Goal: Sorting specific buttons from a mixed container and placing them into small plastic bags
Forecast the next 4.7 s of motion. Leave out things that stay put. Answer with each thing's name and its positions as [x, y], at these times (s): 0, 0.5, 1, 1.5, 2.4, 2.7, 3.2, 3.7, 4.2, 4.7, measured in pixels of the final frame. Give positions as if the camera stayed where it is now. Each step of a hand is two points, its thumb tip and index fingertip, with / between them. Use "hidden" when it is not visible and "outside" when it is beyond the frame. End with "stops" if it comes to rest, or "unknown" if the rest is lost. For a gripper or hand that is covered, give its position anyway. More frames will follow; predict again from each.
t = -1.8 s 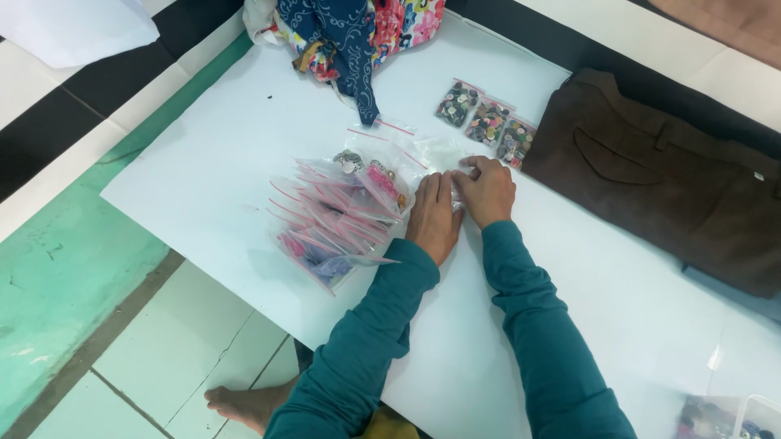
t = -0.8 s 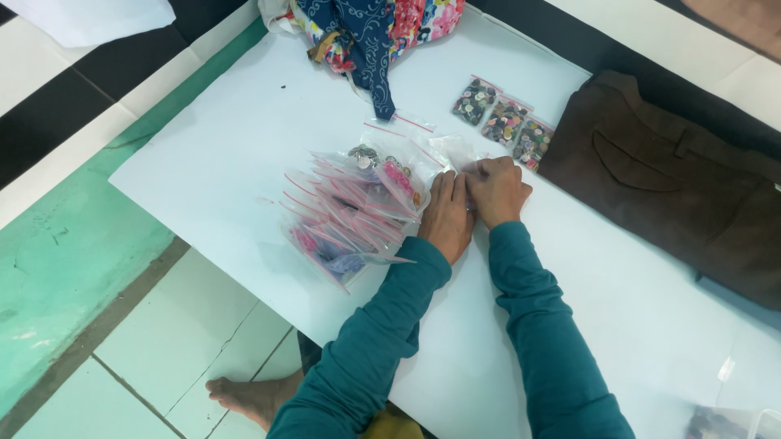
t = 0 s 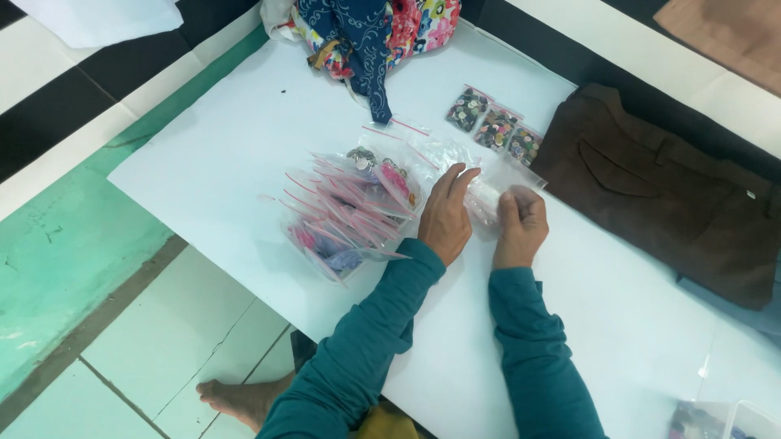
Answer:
small stack of clear zip bags: [498, 195] [504, 296] [489, 309] stops
left hand: [458, 198]/[478, 167] [491, 226]/[511, 223] [507, 248]/[527, 249] outside outside outside outside outside outside [684, 396]/[695, 400]
right hand: [506, 195]/[517, 186] [518, 305]/[560, 277] [564, 372]/[583, 349] outside outside outside outside outside outside outside

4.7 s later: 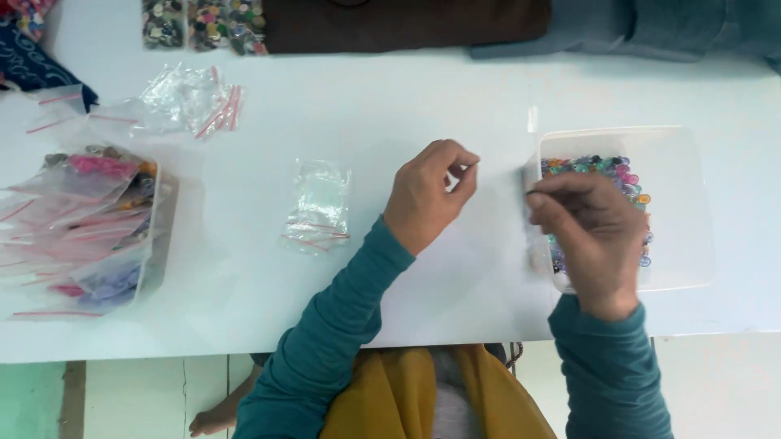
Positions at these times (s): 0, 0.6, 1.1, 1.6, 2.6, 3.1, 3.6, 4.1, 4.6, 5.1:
dark bronze shank button: [528, 194] [423, 180] [423, 171] stops
left hand: [469, 170]/[472, 169] [400, 187]/[402, 156] [421, 197]/[420, 163] [557, 202]/[583, 178] [556, 169]/[584, 166] [563, 161]/[590, 164] [541, 178]/[551, 183] [544, 184]/[551, 183] [561, 171]/[565, 173] [553, 173]/[576, 178]
right hand: [532, 200]/[542, 188] [422, 185]/[416, 174] [445, 202]/[441, 183] [623, 182]/[615, 166] [610, 215]/[580, 216] [600, 207]/[582, 200] [602, 199]/[590, 192] [589, 217]/[578, 201] [610, 197]/[595, 192] [586, 256]/[550, 253]

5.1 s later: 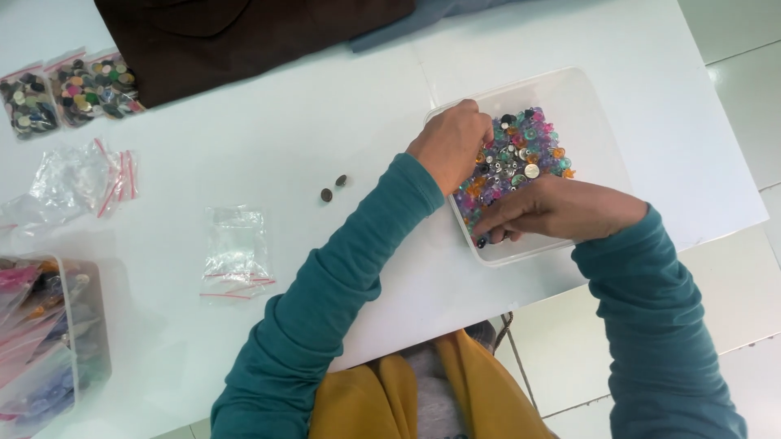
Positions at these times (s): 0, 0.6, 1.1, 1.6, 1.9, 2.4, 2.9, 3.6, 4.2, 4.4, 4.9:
dark bronze shank button: hidden hidden hidden hidden hidden hidden [551, 129] [518, 112] [493, 102] [404, 133] [317, 232]
dark bronze shank button: hidden hidden hidden hidden hidden hidden hidden hidden hidden [500, 172] [351, 249]
left hand: [463, 147]/[486, 146] [465, 158]/[486, 149] [483, 227]/[490, 236] [486, 218]/[482, 234] [484, 220]/[482, 234] [489, 179]/[494, 193] [533, 162]/[531, 137] [516, 106]/[510, 98] [487, 112]/[486, 104] [401, 143]/[401, 130] [315, 240]/[312, 233]
right hand: [507, 228]/[473, 233] [533, 154]/[508, 148] [606, 180]/[566, 170] [563, 162]/[526, 143] [567, 180]/[551, 171] [536, 206]/[552, 209] [555, 142]/[564, 133] [521, 152]/[513, 142] [518, 173]/[512, 172] [508, 174]/[506, 165] [358, 253]/[358, 243]

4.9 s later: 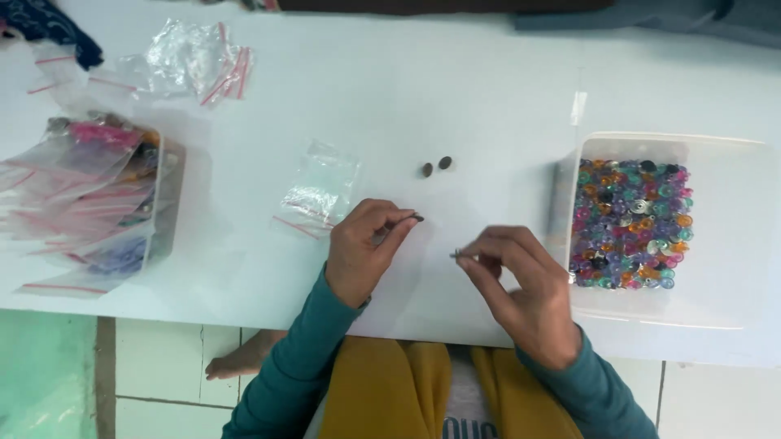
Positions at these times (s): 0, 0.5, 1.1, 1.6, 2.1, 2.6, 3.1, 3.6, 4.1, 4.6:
dark bronze shank button: [417, 217] [424, 197] [412, 189] stops
dark bronze shank button: [456, 255] [444, 197] stops
dark bronze shank button: hidden hidden hidden hidden hidden hidden hidden [642, 198] [624, 173] [619, 173]
left hand: [412, 223]/[410, 215] [418, 202]/[411, 200] [496, 218]/[509, 207] [592, 166]/[606, 157] [588, 164]/[612, 155] [585, 165]/[607, 157] [598, 192]/[619, 170] [641, 207]/[650, 183] [623, 189]/[631, 157] [621, 192]/[621, 157]
right hand: [463, 263]/[467, 252] [448, 201]/[450, 196] [554, 281]/[556, 268] [581, 190]/[576, 175] [582, 186]/[579, 175] [576, 185]/[572, 181] [659, 218]/[662, 208] [663, 202]/[639, 190] [640, 265]/[600, 240] [643, 230]/[605, 204]

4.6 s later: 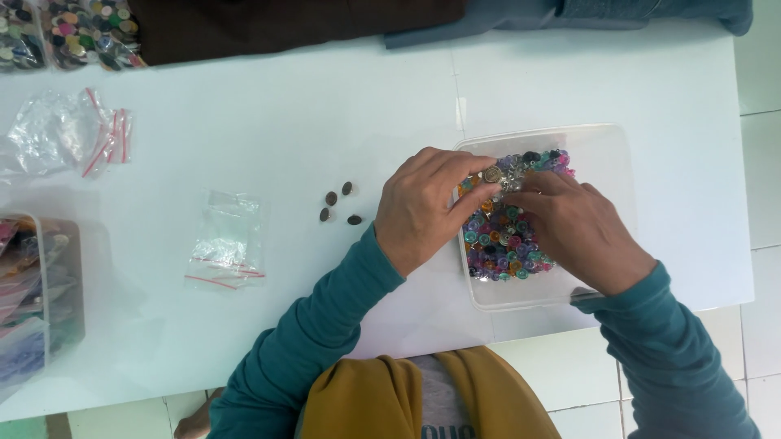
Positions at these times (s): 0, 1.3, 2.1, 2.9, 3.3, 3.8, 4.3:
dark bronze shank button: [492, 174] [491, 176] [490, 181] [484, 215] [340, 272] [324, 245] [322, 242]
dark bronze shank button: hidden hidden hidden [516, 200] [375, 292] [346, 243] [343, 232]
left hand: [498, 191]/[490, 159] [497, 189]/[490, 160] [494, 190]/[490, 162] [486, 230]/[482, 200] [341, 283]/[325, 270] [322, 254]/[310, 241] [324, 270]/[313, 249]
right hand: [542, 214]/[505, 196] [566, 203]/[552, 176] [522, 184]/[518, 157] [520, 207]/[524, 200] [375, 303]/[375, 292] [347, 249]/[350, 245] [359, 266]/[355, 251]

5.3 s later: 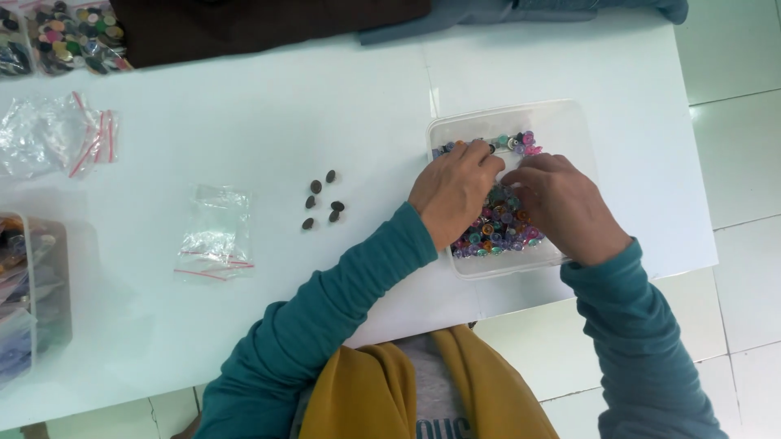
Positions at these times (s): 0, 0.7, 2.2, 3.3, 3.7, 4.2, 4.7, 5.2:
left hand: [491, 175]/[492, 171] [481, 172]/[487, 160] [490, 166]/[492, 154] [488, 167]/[492, 155] [487, 168]/[493, 154] [475, 166]/[490, 163] stops
right hand: [519, 190]/[507, 181] [504, 189]/[500, 184] [499, 183]/[494, 169] [516, 168]/[515, 138] [528, 153]/[524, 136] [542, 169]/[516, 144] [538, 160]/[514, 141] [560, 181]/[530, 159]

